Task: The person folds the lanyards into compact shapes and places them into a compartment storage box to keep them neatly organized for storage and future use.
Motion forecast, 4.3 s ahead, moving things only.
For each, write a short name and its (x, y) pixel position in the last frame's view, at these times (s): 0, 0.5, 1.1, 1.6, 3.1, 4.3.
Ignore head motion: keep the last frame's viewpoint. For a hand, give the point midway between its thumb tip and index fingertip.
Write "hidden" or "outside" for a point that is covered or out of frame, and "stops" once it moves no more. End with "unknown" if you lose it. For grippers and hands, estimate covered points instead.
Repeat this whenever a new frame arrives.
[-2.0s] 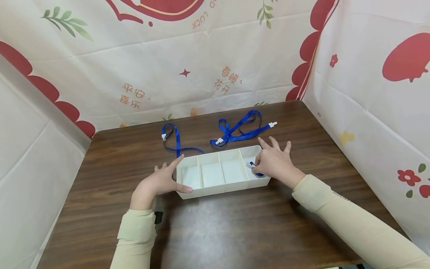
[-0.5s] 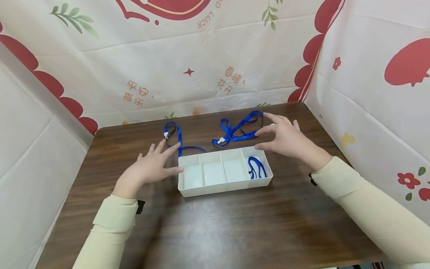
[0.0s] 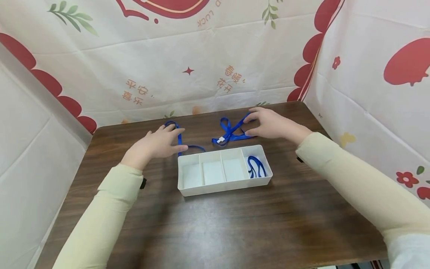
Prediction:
blue lanyard with white clip: (237, 126) (237, 126) (228, 131) (226, 115) (227, 87) (221, 131)
left hand: (193, 138) (210, 129) (232, 141) (233, 114) (238, 98) (232, 126)
right hand: (253, 129) (240, 133) (242, 134) (238, 116) (244, 68) (237, 107)

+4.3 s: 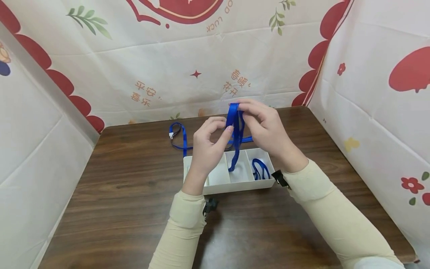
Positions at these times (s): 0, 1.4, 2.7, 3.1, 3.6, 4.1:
blue lanyard with white clip: (235, 129) (240, 123) (249, 120) (250, 120) (250, 121) (245, 124)
left hand: (239, 128) (250, 139) (256, 150) (255, 151) (249, 143) (249, 121)
right hand: (244, 109) (248, 97) (261, 91) (263, 89) (258, 89) (252, 96)

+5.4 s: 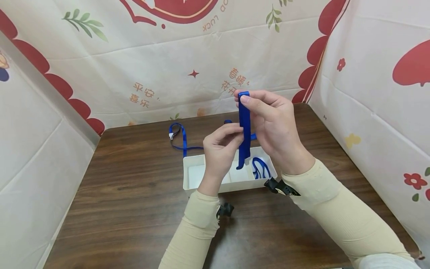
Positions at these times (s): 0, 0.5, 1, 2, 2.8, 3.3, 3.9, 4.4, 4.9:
blue lanyard with white clip: (245, 129) (243, 125) (242, 126) (243, 131) (232, 132) (234, 137) (231, 138) (231, 137) (234, 136)
left hand: (251, 131) (254, 129) (251, 131) (254, 138) (243, 131) (240, 127) (234, 126) (237, 128) (240, 127)
right hand: (248, 94) (245, 96) (245, 97) (244, 99) (256, 157) (251, 171) (257, 172) (249, 165) (247, 167)

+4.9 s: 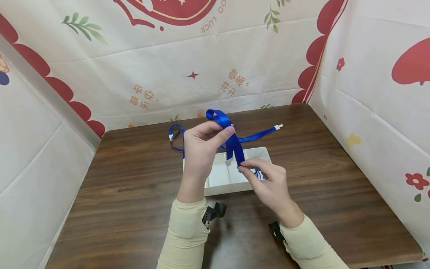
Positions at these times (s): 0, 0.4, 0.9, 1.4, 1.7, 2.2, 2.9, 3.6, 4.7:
blue lanyard with white clip: (232, 137) (231, 137) (228, 136) (229, 135) (232, 132) (218, 127) (211, 139) (210, 137) (219, 145)
left hand: (237, 128) (235, 126) (234, 125) (237, 126) (240, 126) (226, 114) (215, 105) (211, 98) (226, 105)
right hand: (245, 168) (247, 171) (245, 173) (248, 166) (242, 161) (240, 165) (232, 172) stops

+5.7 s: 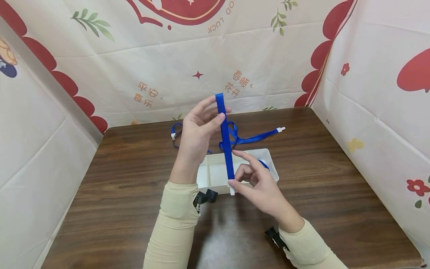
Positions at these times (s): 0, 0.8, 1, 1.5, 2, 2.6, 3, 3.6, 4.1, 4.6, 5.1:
blue lanyard with white clip: (225, 137) (232, 130) (231, 130) (232, 128) (230, 127) (229, 126) (230, 124) (247, 126) (229, 108) (227, 104) (234, 110)
left hand: (228, 105) (232, 111) (232, 110) (233, 109) (232, 108) (233, 107) (234, 107) (251, 123) (237, 108) (229, 97) (238, 109)
right hand: (238, 166) (247, 159) (245, 160) (246, 157) (246, 153) (243, 152) (245, 148) (254, 119) (251, 124) (248, 131) (248, 127)

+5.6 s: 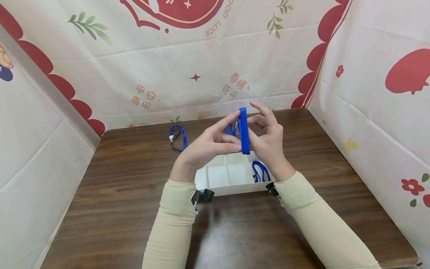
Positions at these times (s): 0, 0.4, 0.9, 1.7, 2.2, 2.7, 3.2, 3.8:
blue lanyard with white clip: (245, 132) (245, 134) (239, 132) (224, 131) (224, 130) (225, 132) (229, 130) (232, 133)
left hand: (246, 128) (248, 129) (238, 125) (225, 119) (222, 113) (225, 115) (233, 125) (236, 129)
right hand: (252, 115) (249, 120) (253, 122) (234, 145) (233, 145) (234, 148) (237, 139) (239, 131)

